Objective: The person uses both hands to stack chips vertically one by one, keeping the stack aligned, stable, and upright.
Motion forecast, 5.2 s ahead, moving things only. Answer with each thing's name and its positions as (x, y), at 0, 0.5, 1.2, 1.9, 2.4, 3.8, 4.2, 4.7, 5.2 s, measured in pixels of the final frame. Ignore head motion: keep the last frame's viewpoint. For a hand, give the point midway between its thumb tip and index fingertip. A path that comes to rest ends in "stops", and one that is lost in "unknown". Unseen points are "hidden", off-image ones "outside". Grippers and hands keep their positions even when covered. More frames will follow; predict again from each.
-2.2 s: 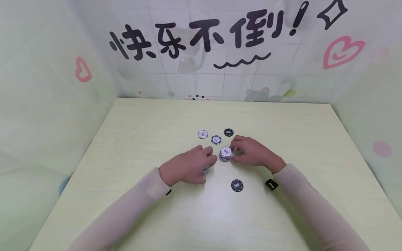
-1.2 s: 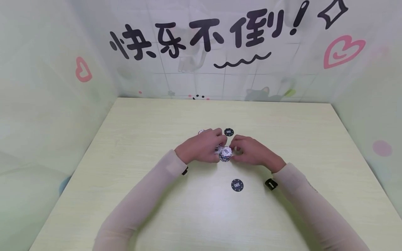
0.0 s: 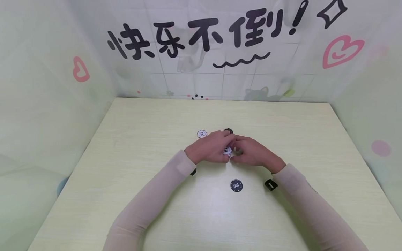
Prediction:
black 100 poker chip: (236, 185) (236, 185) (236, 185) (236, 185) (235, 184) (237, 188) (237, 176) (236, 159) (228, 150)
left hand: (224, 151) (224, 152) (220, 153) (213, 157) stops
right hand: (226, 155) (225, 154) (229, 158) (231, 190) (230, 192) (229, 189) (230, 176) (228, 162) (222, 152)

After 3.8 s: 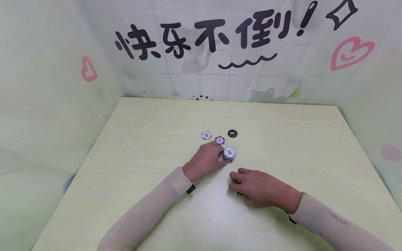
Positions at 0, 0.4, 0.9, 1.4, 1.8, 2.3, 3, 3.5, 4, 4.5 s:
black 100 poker chip: (241, 190) (241, 178) (241, 161) (233, 152) (230, 151) stops
right hand: (233, 191) (234, 178) (232, 164) (226, 153) (222, 153) (221, 154) (225, 141) (223, 137) (225, 138) (226, 141)

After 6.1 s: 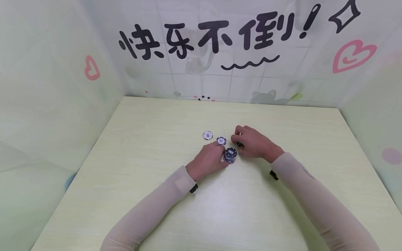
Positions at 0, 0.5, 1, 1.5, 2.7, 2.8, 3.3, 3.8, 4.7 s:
black 100 poker chip: (241, 144) (241, 145) (233, 151) stops
white poker chip with purple rim: (221, 141) (221, 141) (221, 141) (221, 141) (221, 141) (222, 142) (227, 141) (232, 143) (241, 144)
right hand: (233, 146) (232, 147) (223, 153) (222, 154) (216, 142) (215, 143) (219, 145) (224, 146) (232, 148)

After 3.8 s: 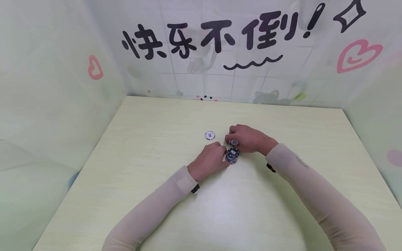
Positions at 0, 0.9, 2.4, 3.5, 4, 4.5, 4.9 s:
white poker chip with purple rim: (234, 143) (243, 145) (234, 151) stops
left hand: (221, 159) (221, 160) (221, 159) (217, 158) (211, 138) (210, 134) (208, 135)
right hand: (226, 146) (234, 148) (224, 154) (228, 153) (234, 158) stops

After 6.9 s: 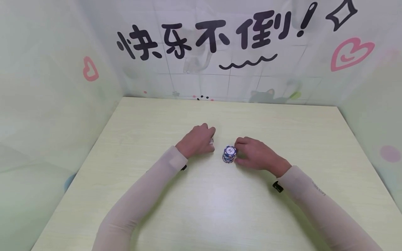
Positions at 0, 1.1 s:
white poker chip with red marks: (211, 141) (230, 148)
left hand: (204, 142) (225, 149)

